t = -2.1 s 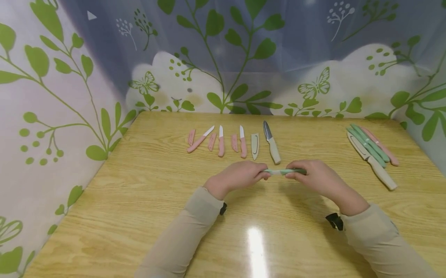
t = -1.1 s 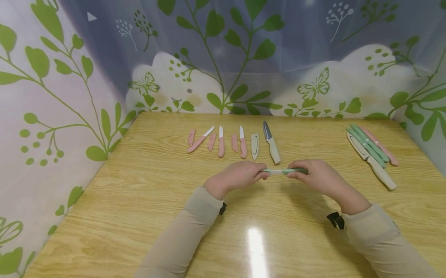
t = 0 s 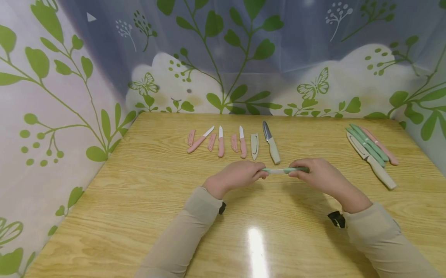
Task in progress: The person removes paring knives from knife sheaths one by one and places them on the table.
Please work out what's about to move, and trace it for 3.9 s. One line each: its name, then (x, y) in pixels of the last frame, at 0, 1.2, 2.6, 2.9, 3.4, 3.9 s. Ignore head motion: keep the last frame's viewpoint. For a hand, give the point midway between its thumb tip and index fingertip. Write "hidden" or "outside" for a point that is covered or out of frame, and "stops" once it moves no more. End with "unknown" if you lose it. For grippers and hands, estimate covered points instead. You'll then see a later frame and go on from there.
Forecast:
green-handled paring knife: (291, 170) (292, 169) (312, 140) (304, 143) stops
green knife sheath: (265, 170) (264, 169) (283, 132) (289, 140) (288, 148) (290, 151)
left hand: (262, 175) (261, 174) (279, 139) (283, 140) stops
right hand: (284, 172) (286, 171) (304, 140) (298, 142) (297, 148) (316, 137)

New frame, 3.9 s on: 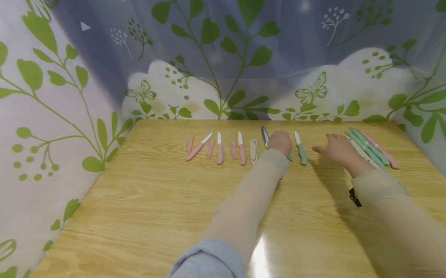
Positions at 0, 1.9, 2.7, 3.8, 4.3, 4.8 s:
cream-handled steel knife: hidden hidden (287, 180) (281, 187) stops
cream knife sheath: (358, 149) hidden (269, 177) (266, 185) stops
left hand: (282, 143) (285, 138) (276, 168) (265, 190) stops

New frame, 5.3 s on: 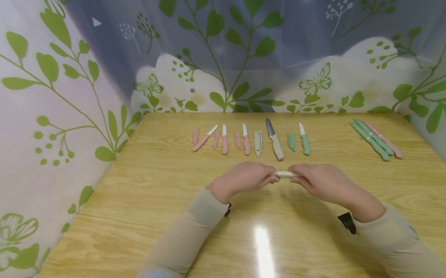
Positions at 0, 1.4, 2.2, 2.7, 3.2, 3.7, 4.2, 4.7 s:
left hand: (271, 180) (268, 179) (266, 178) (266, 178) (265, 177) stops
right hand: (286, 176) (287, 176) (290, 175) (290, 175) (292, 174) (292, 174) (294, 174) (296, 173)

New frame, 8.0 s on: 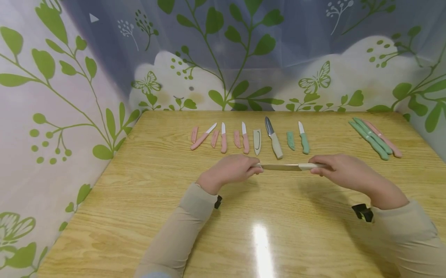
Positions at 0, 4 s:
cream-handled steel knife: (302, 167) (340, 144)
cream knife sheath: (257, 165) (323, 155)
left hand: (255, 171) (315, 139)

